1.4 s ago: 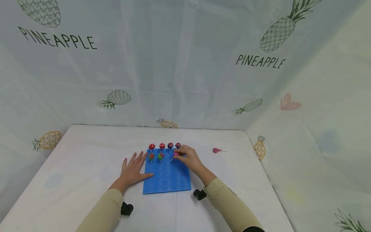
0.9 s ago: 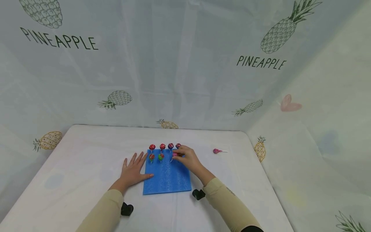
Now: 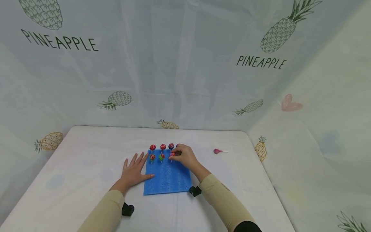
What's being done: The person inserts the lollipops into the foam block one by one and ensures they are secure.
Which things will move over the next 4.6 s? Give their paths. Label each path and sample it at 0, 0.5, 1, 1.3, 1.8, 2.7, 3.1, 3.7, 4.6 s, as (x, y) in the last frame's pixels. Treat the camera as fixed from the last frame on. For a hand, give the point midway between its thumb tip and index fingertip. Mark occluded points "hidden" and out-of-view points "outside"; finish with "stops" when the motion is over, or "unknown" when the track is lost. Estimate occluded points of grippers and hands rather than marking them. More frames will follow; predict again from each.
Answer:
right hand: (169, 158) (169, 159) (168, 159) (168, 160) (169, 159) (179, 159) (190, 159) (207, 154) (217, 153)

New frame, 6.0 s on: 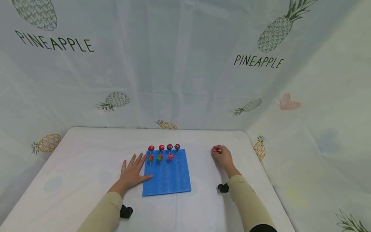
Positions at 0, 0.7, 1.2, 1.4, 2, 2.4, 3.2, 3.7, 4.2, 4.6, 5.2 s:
pink lollipop: (214, 150) (203, 150) (193, 152) (190, 152) (185, 153) (182, 154) (181, 154) (181, 154) (180, 154) stops
right hand: (215, 152) (203, 152) (193, 153) (190, 154) (185, 154) (182, 154) (181, 155) (182, 155) (181, 155) (180, 156) (178, 157)

